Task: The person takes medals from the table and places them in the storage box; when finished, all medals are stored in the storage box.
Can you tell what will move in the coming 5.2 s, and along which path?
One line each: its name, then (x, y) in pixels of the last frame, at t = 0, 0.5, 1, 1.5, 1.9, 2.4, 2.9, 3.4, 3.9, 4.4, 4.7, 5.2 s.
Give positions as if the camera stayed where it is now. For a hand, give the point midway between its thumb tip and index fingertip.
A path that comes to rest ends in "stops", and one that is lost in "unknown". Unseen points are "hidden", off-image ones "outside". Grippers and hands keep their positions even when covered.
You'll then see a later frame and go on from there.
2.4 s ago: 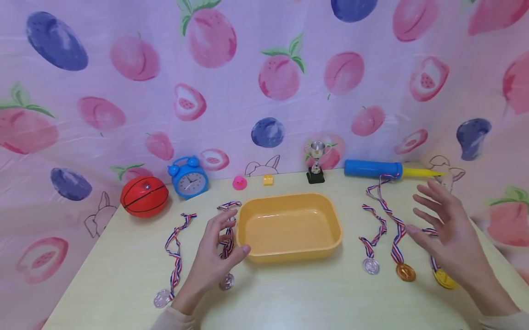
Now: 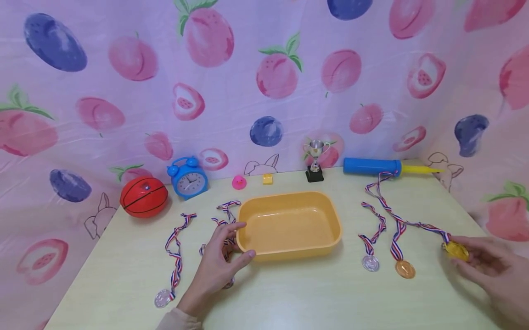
gold medal with striped ribbon: (456, 250) (444, 207) (422, 173) (394, 144) (353, 134) (321, 150) (320, 184) (319, 205) (315, 233) stops
right hand: (437, 240) (426, 203) (406, 173) (380, 145) (342, 135) (312, 153) (310, 182) (310, 202) (310, 209) (318, 196) (340, 191) (388, 206)

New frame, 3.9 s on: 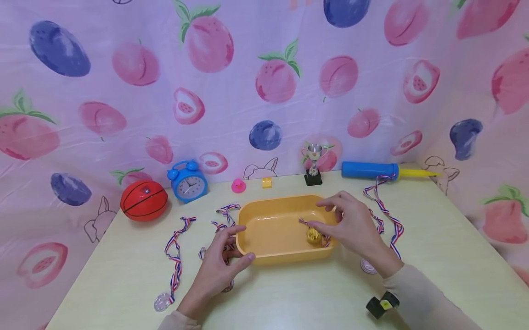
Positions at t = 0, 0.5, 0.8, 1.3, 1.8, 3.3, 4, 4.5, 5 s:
bronze medal with striped ribbon: (403, 271) (403, 271) (403, 271) (403, 271) (403, 271) (405, 273) (409, 257) (408, 216) (395, 171)
right hand: (309, 211) (316, 198) (338, 193) (385, 209) (399, 239) (389, 264) (393, 248) (394, 210) (381, 170)

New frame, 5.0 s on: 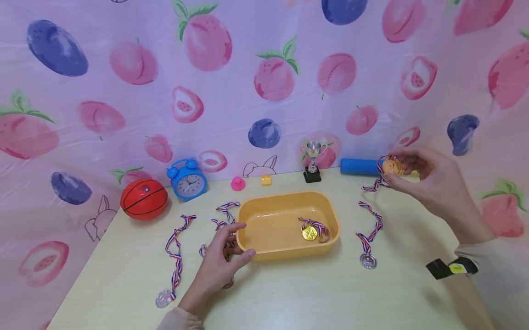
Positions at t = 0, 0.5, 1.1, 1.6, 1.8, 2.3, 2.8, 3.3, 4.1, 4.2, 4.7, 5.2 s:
bronze medal with striped ribbon: (393, 168) (374, 141) (324, 113) (300, 129) (292, 150) (292, 184) (291, 215) (284, 244) stops
right hand: (379, 167) (362, 144) (317, 118) (294, 133) (287, 151) (286, 184) (285, 210) (287, 219) (325, 193) (332, 193) (361, 213) (362, 231)

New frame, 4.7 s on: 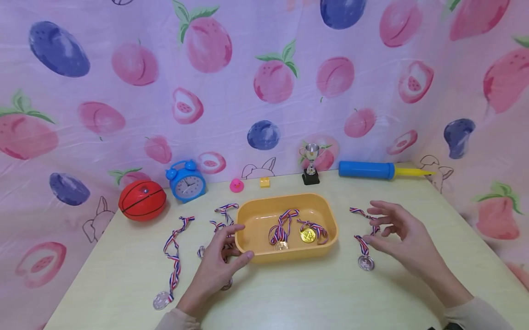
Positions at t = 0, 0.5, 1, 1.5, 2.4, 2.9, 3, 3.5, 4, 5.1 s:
silver medal with striped ribbon: (366, 262) (366, 262) (366, 262) (366, 262) (368, 253) (366, 215) (367, 207) (359, 176) (334, 160) (295, 205)
right hand: (359, 215) (359, 233) (357, 248) (355, 253) (356, 245) (355, 213) (356, 206) (349, 177) (326, 161) (292, 203)

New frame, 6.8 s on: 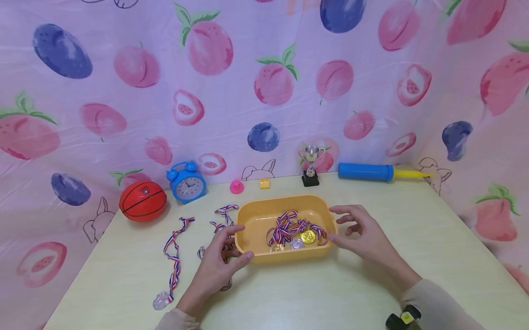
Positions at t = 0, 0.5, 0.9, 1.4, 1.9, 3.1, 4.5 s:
silver medal with striped ribbon: (226, 285) (226, 285) (226, 285) (226, 285) (226, 285) (224, 282) (202, 173)
left hand: (250, 234) (250, 233) (247, 232) (233, 240) (231, 262) (233, 273) (213, 174)

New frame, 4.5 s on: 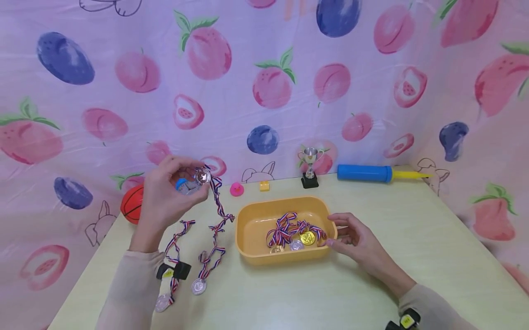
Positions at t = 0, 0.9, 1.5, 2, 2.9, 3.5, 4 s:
silver medal with striped ribbon: (202, 175) (251, 177) (260, 219) (260, 244) stops
left hand: (213, 177) (257, 176) (264, 215) (265, 226) (229, 234) (213, 258) (214, 270)

